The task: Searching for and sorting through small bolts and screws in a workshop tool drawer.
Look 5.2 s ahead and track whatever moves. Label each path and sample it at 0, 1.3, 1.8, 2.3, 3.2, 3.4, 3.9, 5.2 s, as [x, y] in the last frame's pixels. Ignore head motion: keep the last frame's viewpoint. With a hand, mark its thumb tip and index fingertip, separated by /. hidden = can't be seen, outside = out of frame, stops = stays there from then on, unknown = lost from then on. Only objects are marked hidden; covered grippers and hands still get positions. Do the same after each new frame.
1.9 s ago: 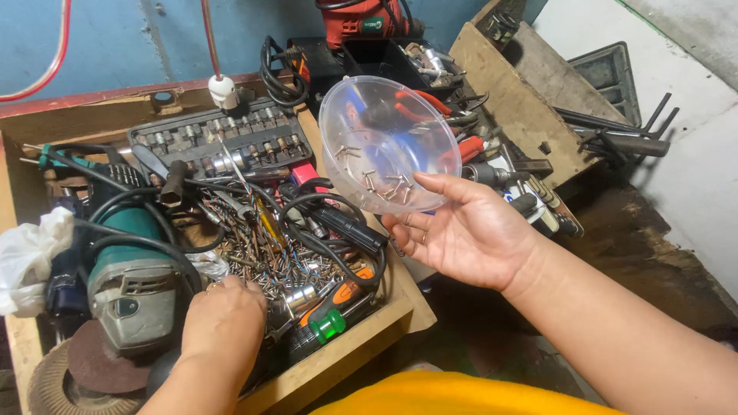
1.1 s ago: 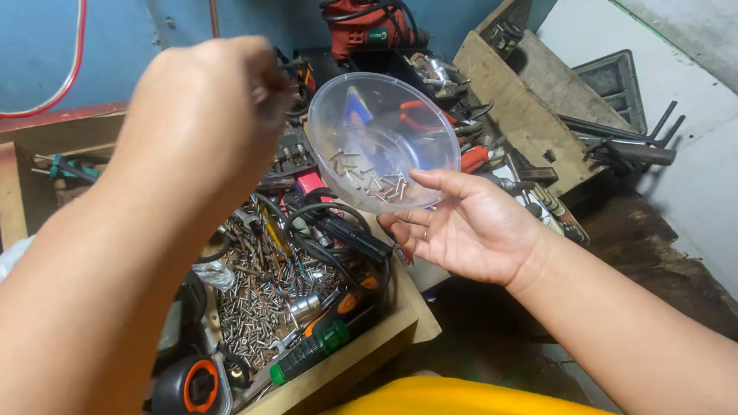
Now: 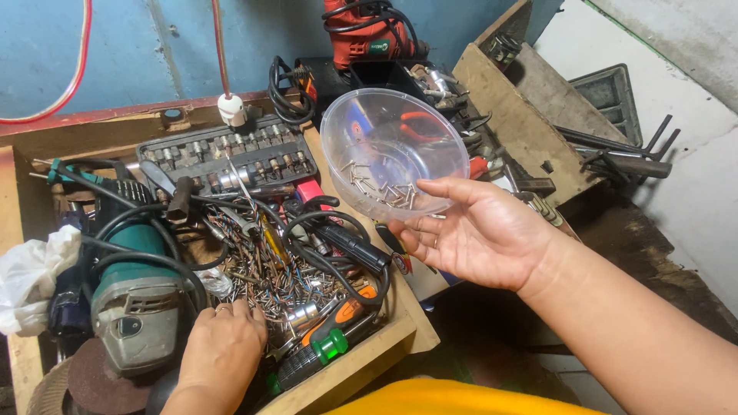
clear plastic tub of screws: [394, 154] [383, 162] [375, 156] [383, 161] [386, 163] [381, 166] [375, 161] [384, 168]
left hand: [245, 331]/[247, 321] [301, 91]/[279, 96] [255, 346]/[255, 328] [244, 332]/[250, 319] [234, 282]/[232, 276] [263, 216]/[256, 211] [268, 193]/[241, 207] [232, 339]/[243, 309]
right hand: [426, 183]/[396, 196] [415, 189]/[387, 202] [409, 184]/[380, 200] [417, 190]/[387, 202] [418, 191]/[390, 201] [412, 192]/[385, 207] [406, 190]/[377, 204] [419, 197]/[390, 206]

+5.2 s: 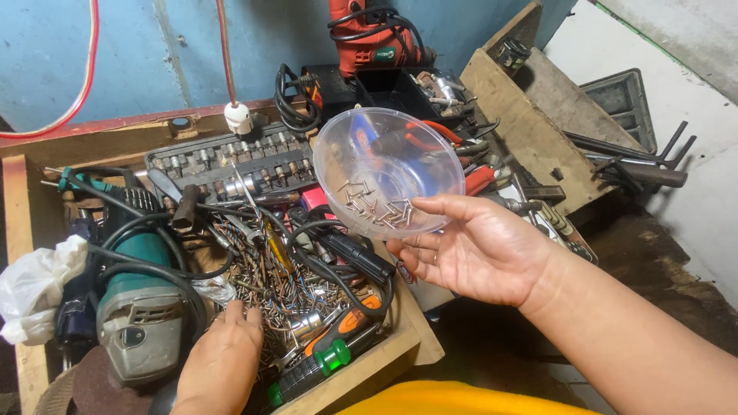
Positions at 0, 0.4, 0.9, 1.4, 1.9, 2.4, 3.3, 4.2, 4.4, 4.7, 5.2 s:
clear plastic tub of screws: [387, 173] [386, 176] [384, 179] [374, 186] [359, 205] [373, 191] [380, 194] [370, 202] stops
left hand: [238, 343]/[249, 313] [239, 340]/[248, 316] [234, 337]/[249, 311] [254, 301]/[257, 296] [328, 116]/[323, 121] [241, 320]/[243, 318] [245, 336]/[250, 321] [253, 338]/[259, 317] [258, 344]/[268, 318] [256, 343]/[263, 324] [252, 345]/[261, 327]
right hand: [422, 201]/[394, 211] [421, 203]/[393, 212] [417, 205]/[390, 216] [407, 210]/[382, 218] [392, 225]/[368, 229] [407, 215]/[382, 220] [415, 217]/[388, 223] [405, 226]/[382, 230] stops

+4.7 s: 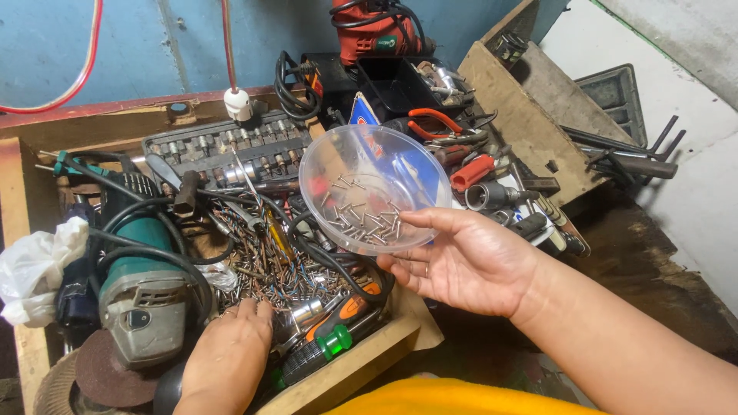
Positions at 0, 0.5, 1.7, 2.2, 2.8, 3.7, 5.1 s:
clear plastic tub of screws: [375, 190] [374, 194] [368, 211] [365, 217] [364, 219] [365, 218] [367, 224]
left hand: [250, 333]/[257, 314] [246, 335]/[255, 317] [242, 335]/[246, 324] [247, 327]/[250, 318] [249, 315]/[256, 307] [325, 224]/[310, 190] [244, 325]/[247, 312]
right hand: [409, 214]/[384, 217] [408, 218]/[383, 220] [402, 233]/[382, 242] [402, 240]/[380, 253] [399, 240]/[376, 251] [397, 241]/[377, 250] [401, 245]/[380, 257]

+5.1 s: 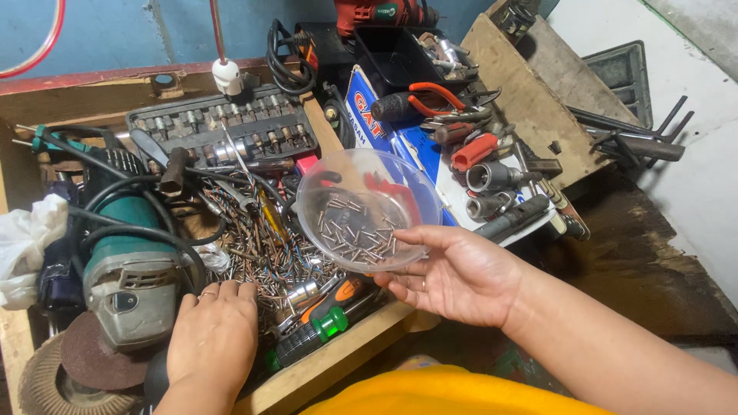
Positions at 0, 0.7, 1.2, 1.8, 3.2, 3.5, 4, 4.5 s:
clear plastic tub of screws: [369, 211] [373, 214] [375, 214] [377, 214] [336, 203] [350, 183] [363, 194] [363, 203]
left hand: [240, 312]/[244, 297] [239, 309]/[244, 292] [241, 306]/[241, 299] [239, 306]/[239, 300] [283, 171]/[269, 170] [202, 294]/[202, 291] [238, 316]/[254, 279] [245, 307]/[251, 294]
right hand: [404, 233]/[382, 245] [408, 236]/[390, 248] [411, 237]/[391, 248] [412, 235]/[392, 248] [367, 225]/[347, 236] [381, 208]/[366, 203] [395, 219]/[374, 224] [396, 227]/[372, 236]

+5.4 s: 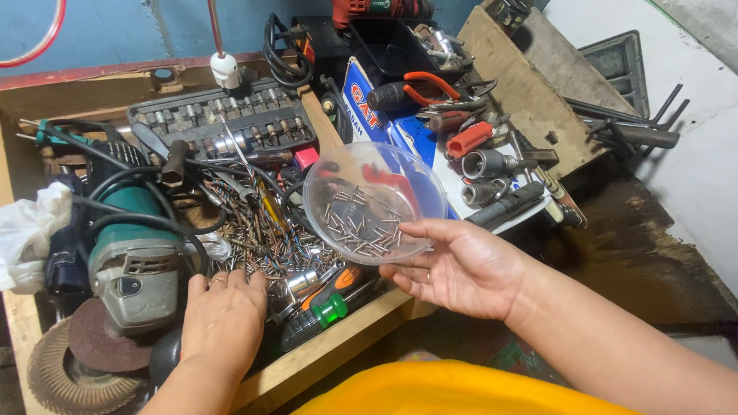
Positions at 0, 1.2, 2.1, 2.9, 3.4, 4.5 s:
clear plastic tub of screws: [375, 203] [368, 204] [363, 199] [361, 199] [367, 201] [357, 196]
left hand: [247, 300]/[252, 289] [231, 293]/[231, 284] [240, 295]/[244, 281] [248, 297]/[252, 285] [242, 295]/[244, 290] [244, 208]/[221, 208]
right hand: [409, 226]/[390, 237] [403, 225]/[384, 236] [397, 220]/[377, 233] [395, 219]/[375, 231] [401, 223]/[379, 237] [395, 217]/[378, 230]

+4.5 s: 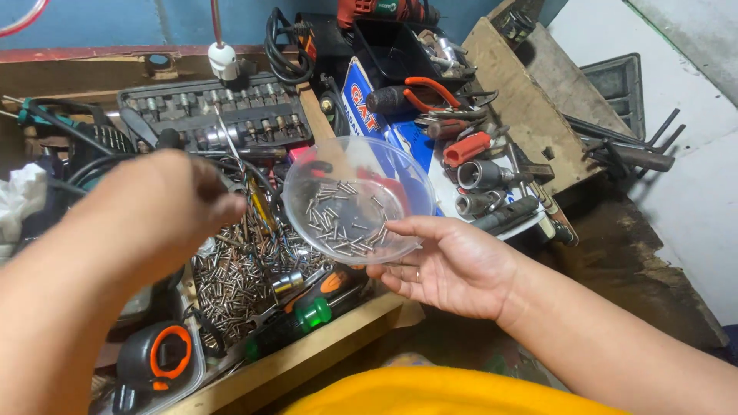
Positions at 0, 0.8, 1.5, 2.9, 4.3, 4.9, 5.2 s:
clear plastic tub of screws: [359, 201] [377, 207] [367, 205] [365, 201] [354, 212] [335, 211] [339, 214]
left hand: [243, 207]/[220, 205] [226, 293]/[234, 275] [230, 296]/[236, 281] [221, 284]/[228, 276] [228, 290]/[234, 287] [229, 293]/[237, 277] [227, 293]/[236, 279]
right hand: [396, 224]/[377, 236] [411, 228]/[391, 240] [402, 226]/[380, 238] [399, 222]/[379, 233] [390, 234]/[372, 245] [366, 227]/[353, 242] [371, 234]/[356, 242]

